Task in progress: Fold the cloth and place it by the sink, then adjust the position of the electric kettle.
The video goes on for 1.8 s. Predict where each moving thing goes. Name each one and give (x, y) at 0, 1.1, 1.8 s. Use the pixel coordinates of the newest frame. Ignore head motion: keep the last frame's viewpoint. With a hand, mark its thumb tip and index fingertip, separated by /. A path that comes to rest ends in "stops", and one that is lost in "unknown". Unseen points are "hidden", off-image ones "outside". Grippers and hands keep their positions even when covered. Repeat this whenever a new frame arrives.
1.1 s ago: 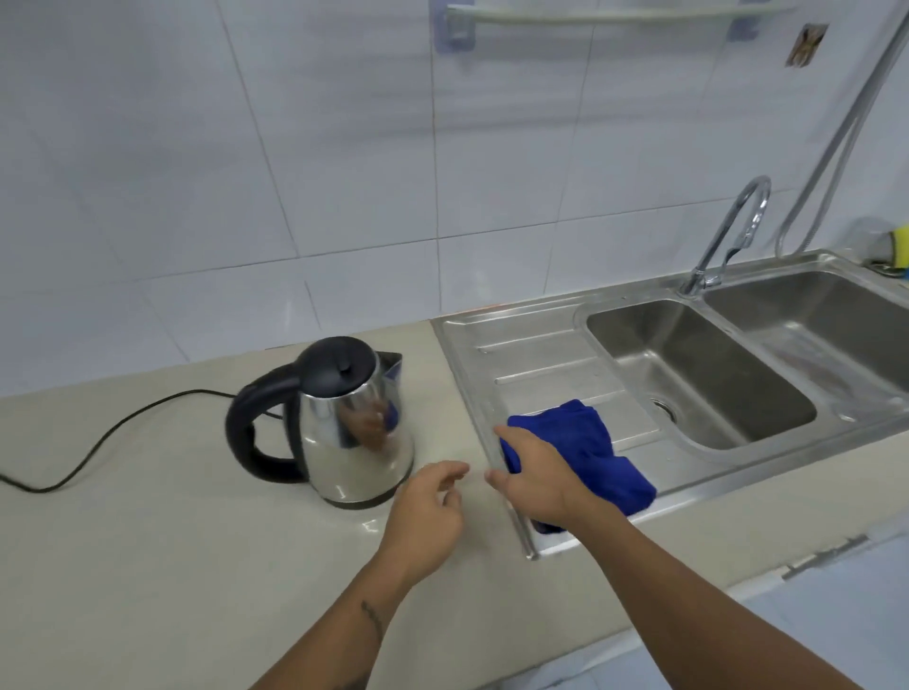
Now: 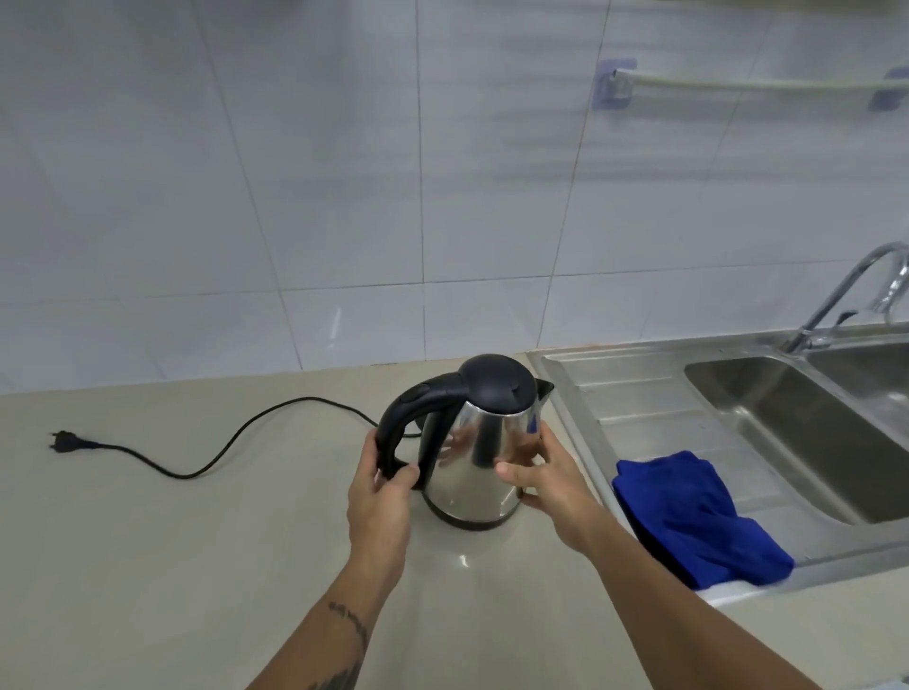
steel electric kettle with black handle: (476, 444) (462, 357) (458, 363)
left hand: (414, 468)/(398, 419) (382, 354)/(389, 347) (382, 351)/(381, 353)
right hand: (493, 469)/(509, 430) (467, 367)/(483, 344) (463, 377)/(485, 355)

